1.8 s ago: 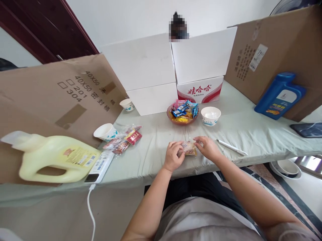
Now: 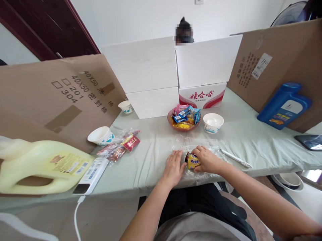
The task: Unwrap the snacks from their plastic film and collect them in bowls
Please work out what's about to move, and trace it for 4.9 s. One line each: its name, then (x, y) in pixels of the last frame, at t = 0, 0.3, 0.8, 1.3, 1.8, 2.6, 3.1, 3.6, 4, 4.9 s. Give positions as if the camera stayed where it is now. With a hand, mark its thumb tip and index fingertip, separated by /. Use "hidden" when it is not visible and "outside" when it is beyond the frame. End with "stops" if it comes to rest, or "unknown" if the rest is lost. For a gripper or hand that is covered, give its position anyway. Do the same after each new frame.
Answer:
yellow and brown snack packets: (192, 161) (198, 125) (189, 118) stops
clear plastic film: (194, 171) (200, 159) (200, 159) (190, 161) (189, 168) (183, 172) (182, 173) (196, 163) (191, 161) (186, 163)
left hand: (184, 162)/(184, 153) (185, 165)/(185, 156) (185, 164)/(184, 155) (172, 183)/(173, 171) (160, 180)/(164, 179) (159, 169)/(159, 165) (153, 167)/(150, 160) (185, 172)/(184, 157) (188, 169)/(186, 154) (176, 170)/(174, 165)
right hand: (196, 170)/(192, 154) (192, 130)/(197, 123) (192, 138)/(190, 135) (220, 187)/(211, 171) (225, 180)/(218, 180) (207, 161)/(205, 163) (205, 161)/(206, 159) (211, 148)/(208, 145) (199, 159)/(197, 148) (196, 169)/(194, 154)

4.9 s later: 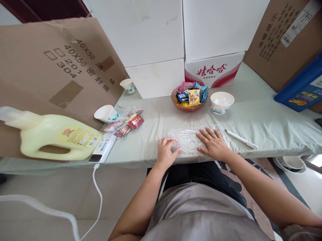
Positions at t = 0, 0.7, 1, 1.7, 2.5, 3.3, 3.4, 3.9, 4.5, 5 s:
clear plastic film: (189, 142) (194, 140) (192, 139) (197, 144) (194, 137) (199, 146) (201, 149) (191, 138) (187, 138) (190, 136)
left hand: (178, 147)/(177, 143) (188, 148)/(192, 144) (188, 148)/(186, 134) (171, 152)/(174, 152) (170, 133)/(167, 130) (187, 144)/(184, 137) (191, 144)/(187, 138) (194, 150)/(195, 146) (181, 142)/(187, 140) (185, 136)/(185, 135)
right hand: (198, 147)/(197, 134) (198, 148)/(197, 134) (197, 148)/(196, 135) (228, 150)/(223, 149) (219, 131)/(221, 130) (226, 156)/(221, 151) (228, 159)/(222, 158) (206, 149)/(199, 152) (182, 128)/(183, 127) (192, 124)/(192, 120)

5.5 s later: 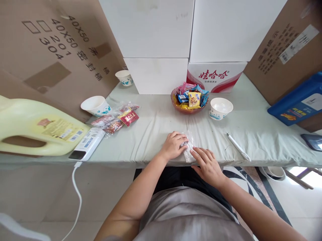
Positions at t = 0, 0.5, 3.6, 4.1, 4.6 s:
clear plastic film: (188, 150) (186, 143) (217, 105) hidden hidden
yellow and red snack packets: (129, 117) (129, 117) (186, 140) stops
clear plastic film: (129, 116) (129, 116) (188, 137) stops
white utility knife: (238, 147) (238, 147) (238, 147) (231, 142) (212, 138)
left hand: (187, 146)/(189, 140) (185, 146)/(188, 130) (186, 147)/(189, 138) (183, 145)/(184, 140) (181, 141)/(180, 132)
right hand: (194, 164)/(189, 154) (192, 149)/(187, 148) (214, 100)/(216, 98) (228, 141)/(227, 140) (208, 138)/(204, 135)

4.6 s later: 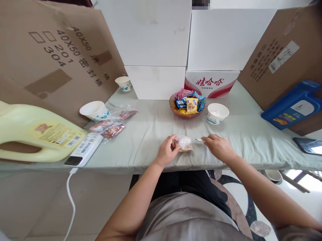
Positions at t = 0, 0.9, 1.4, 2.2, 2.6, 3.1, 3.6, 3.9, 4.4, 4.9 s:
yellow and red snack packets: (184, 145) (185, 145) (186, 146) (191, 146) (173, 134) (174, 84) (180, 92) (182, 94) stops
clear plastic film: (185, 142) (195, 144) (188, 145) (190, 155) (183, 149) (178, 147) (178, 147) (178, 147) (178, 141) (181, 149)
white utility knife: (210, 142) (231, 148) stops
left hand: (180, 145)/(178, 136) (168, 142)/(169, 139) (177, 151)/(182, 146) (187, 153)/(192, 144) (174, 139)/(174, 133) (173, 87)/(172, 82) (179, 94)/(178, 89) (187, 119)/(190, 118) (160, 138)/(161, 133) (161, 155)/(162, 157)
right hand: (205, 142)/(201, 139) (215, 142)/(215, 141) (196, 150)/(193, 146) (197, 143)/(191, 135) (195, 143)/(191, 139) (195, 143)/(192, 139) (195, 143)/(191, 139) (194, 143)/(191, 139) (194, 142)/(192, 139) (206, 160)/(205, 159)

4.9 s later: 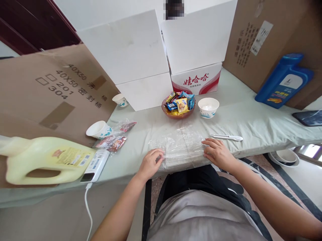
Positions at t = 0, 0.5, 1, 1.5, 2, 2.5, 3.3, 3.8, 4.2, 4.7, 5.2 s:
clear plastic film: (180, 149) (184, 154) (180, 148) (185, 149) (182, 149) (183, 153) (182, 146) (190, 152) (194, 156) (179, 146) (179, 148)
left hand: (161, 157)/(162, 159) (163, 165)/(158, 164) (160, 144)/(157, 139) (180, 153)/(182, 148) (178, 153)/(180, 142) (161, 167)/(164, 164) (169, 145)/(167, 138) (178, 153)/(174, 145) (179, 150)/(176, 141) (179, 152)/(171, 137) (165, 148)/(164, 139)
right hand: (204, 154)/(205, 154) (209, 154)/(205, 155) (200, 138)/(200, 136) (201, 137)/(202, 137) (184, 156)/(183, 142) (210, 158)/(204, 157) (193, 148)/(193, 137) (215, 159)/(209, 155) (221, 170)/(215, 171) (172, 135)/(168, 137) (170, 138)/(166, 135)

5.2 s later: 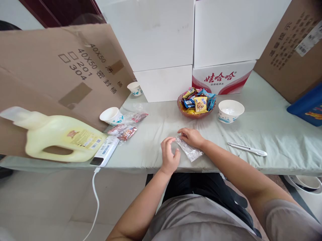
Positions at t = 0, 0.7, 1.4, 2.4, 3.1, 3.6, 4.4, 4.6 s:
film-wrapped pink snack: (138, 117) (138, 117) (138, 117) (138, 117) (138, 117) (143, 115) (188, 118) (199, 135)
left hand: (177, 148)/(177, 138) (188, 149)/(191, 143) (184, 152)/(188, 136) (186, 152)/(190, 142) (187, 150)/(190, 146) (148, 118)/(145, 114) (182, 120)/(181, 118) (190, 133)/(191, 132)
right hand: (181, 137)/(178, 133) (199, 174)/(191, 163) (196, 147)/(195, 147) (196, 152)/(191, 152) (222, 114)/(223, 115) (220, 111)/(221, 113) (227, 110)/(227, 105) (238, 133)/(236, 129)

